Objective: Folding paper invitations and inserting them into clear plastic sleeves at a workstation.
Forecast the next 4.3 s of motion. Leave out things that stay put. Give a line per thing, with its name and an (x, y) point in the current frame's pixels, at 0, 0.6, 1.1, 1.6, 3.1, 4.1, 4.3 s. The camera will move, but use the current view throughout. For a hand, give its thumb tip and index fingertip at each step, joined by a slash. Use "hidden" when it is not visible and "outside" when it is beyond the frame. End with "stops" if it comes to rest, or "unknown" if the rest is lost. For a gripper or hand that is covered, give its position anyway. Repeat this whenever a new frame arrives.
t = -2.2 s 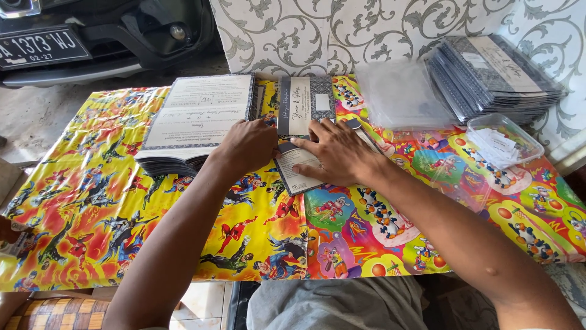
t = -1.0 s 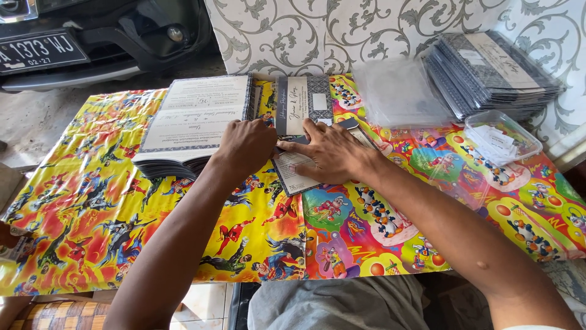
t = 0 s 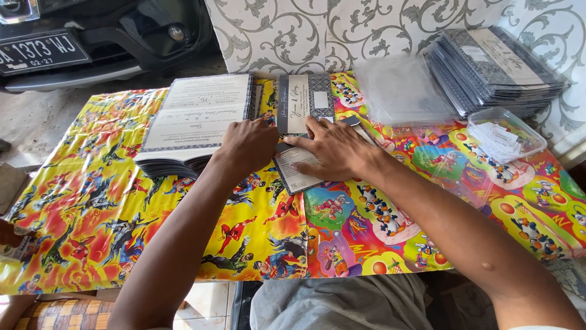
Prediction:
right hand: (295, 165)/(289, 144) (317, 146)/(326, 131) (340, 131)/(354, 123) (341, 129)/(359, 121) (297, 155)/(287, 147) (295, 155)/(291, 143) (295, 155)/(294, 143)

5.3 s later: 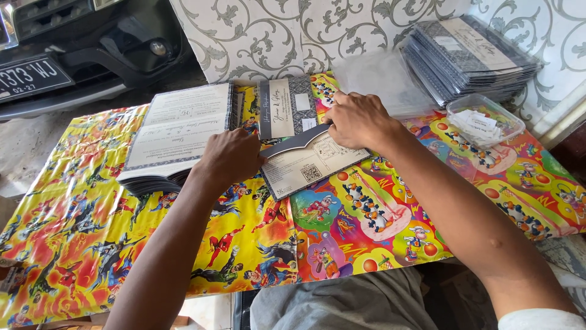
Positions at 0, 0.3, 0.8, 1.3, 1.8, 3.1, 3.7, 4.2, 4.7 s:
navy and cream folded invitation: (314, 160) (314, 161) (313, 161) (312, 161) (311, 115) (300, 166) stops
left hand: (265, 160)/(255, 156) (266, 160)/(256, 154) (265, 160)/(254, 157) (264, 159)/(251, 156) (259, 114)/(251, 114) (301, 201)/(295, 147) stops
right hand: (337, 127)/(329, 125) (336, 128)/(340, 126) (336, 131)/(346, 125) (335, 131)/(339, 124) (344, 76)/(356, 68) (303, 203)/(329, 187) (300, 217)/(326, 189) (305, 219)/(328, 190) (312, 202)/(331, 185)

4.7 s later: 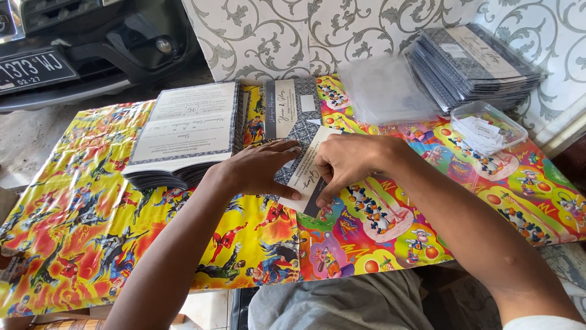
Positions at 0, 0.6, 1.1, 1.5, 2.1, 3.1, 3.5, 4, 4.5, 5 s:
navy and cream folded invitation: (304, 167) (304, 167) (303, 167) (305, 167) (326, 175) stops
right hand: (317, 201)/(336, 186) (340, 161)/(359, 158) (350, 132)/(369, 129) (354, 129)/(369, 127) (333, 157)/(329, 142) (301, 157)/(281, 162) (296, 160)/(273, 165) (298, 160)/(271, 172) (301, 158)/(282, 170) (325, 136)/(309, 157)

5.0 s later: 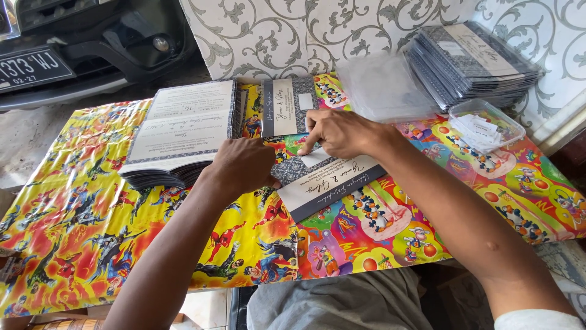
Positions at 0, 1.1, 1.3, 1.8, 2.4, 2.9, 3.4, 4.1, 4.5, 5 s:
navy and cream folded invitation: (328, 173) (329, 172) (327, 175) (283, 137) (249, 142) (223, 156) (218, 174) (216, 178) stops
clear plastic sleeve: hidden hidden hidden hidden hidden hidden hidden (377, 87) (349, 87) (302, 101)
left hand: (282, 187)/(262, 172) (284, 178)/(262, 173) (298, 168)/(283, 131) (266, 110)/(264, 90) (260, 81)/(226, 50) (262, 96)/(241, 92) (250, 112)/(228, 114) (252, 120)/(231, 122) (264, 110)/(240, 90) (294, 116)/(274, 83)
right hand: (323, 134)/(307, 156) (353, 150)/(352, 131) (349, 136)/(351, 122) (318, 104)/(324, 68) (285, 142)/(284, 137) (269, 154)/(264, 141) (392, 131)/(393, 87) (412, 105)/(408, 119) (361, 77)/(354, 69) (318, 107)/(310, 93)

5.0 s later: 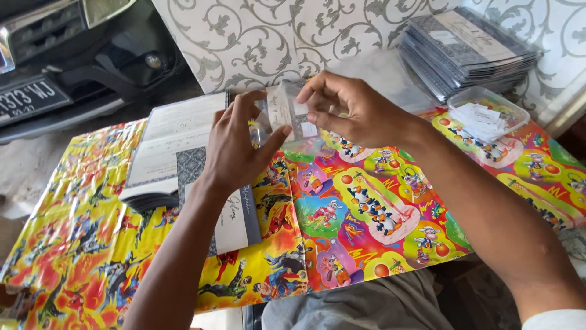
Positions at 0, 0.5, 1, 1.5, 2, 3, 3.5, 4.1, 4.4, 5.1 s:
clear plastic sleeve: (295, 112) (282, 117) (285, 117) (288, 106) (291, 108) (298, 105) (280, 116) (249, 164) (248, 172) (242, 173)
left hand: (288, 127)/(264, 96) (254, 106)/(253, 114) (259, 110)/(254, 111) (264, 113)/(256, 114) (260, 110)/(254, 114) (261, 128)/(261, 128) (265, 112)/(257, 112) (281, 125)/(255, 91) (291, 123)/(263, 109) (258, 121)/(258, 113)
right hand: (312, 116)/(302, 102) (310, 111)/(319, 104) (310, 116)/(328, 105) (343, 55)/(320, 103) (326, 90)/(333, 97) (339, 73)/(346, 68) (346, 81)/(331, 79) (297, 139)/(297, 123) (298, 145)/(304, 126) (292, 143)/(296, 129)

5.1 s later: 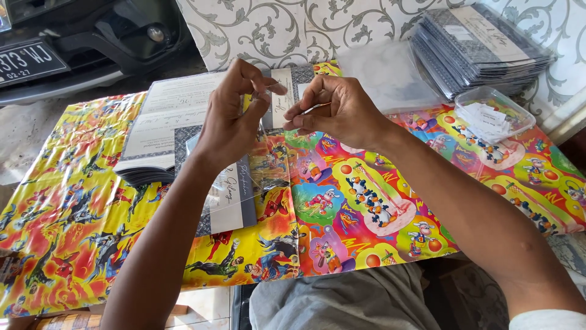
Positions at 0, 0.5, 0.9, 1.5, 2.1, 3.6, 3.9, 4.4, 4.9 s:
navy and cream folded invitation: (215, 179) (215, 179) (215, 179) (259, 147) (346, 44) (318, 83) (319, 84) (312, 91) (305, 104)
clear plastic sleeve: (243, 151) (234, 148) (224, 140) (224, 142) (224, 135) (196, 135) (195, 133) (197, 137) (199, 142)
left hand: (263, 99)/(265, 89) (252, 104)/(274, 98) (233, 91)/(255, 84) (237, 93)/(259, 82) (245, 98)/(263, 91) (235, 90)/(243, 69) (237, 92)/(242, 71) (239, 100)/(244, 82) (244, 108)/(248, 89)
right hand: (296, 126)/(302, 111) (296, 111)/(298, 104) (271, 170)/(249, 161) (284, 160)/(272, 125) (388, 13)/(394, 1) (346, 35)/(348, 29) (345, 36)/(346, 32) (336, 45)/(335, 42) (332, 54)/(326, 52)

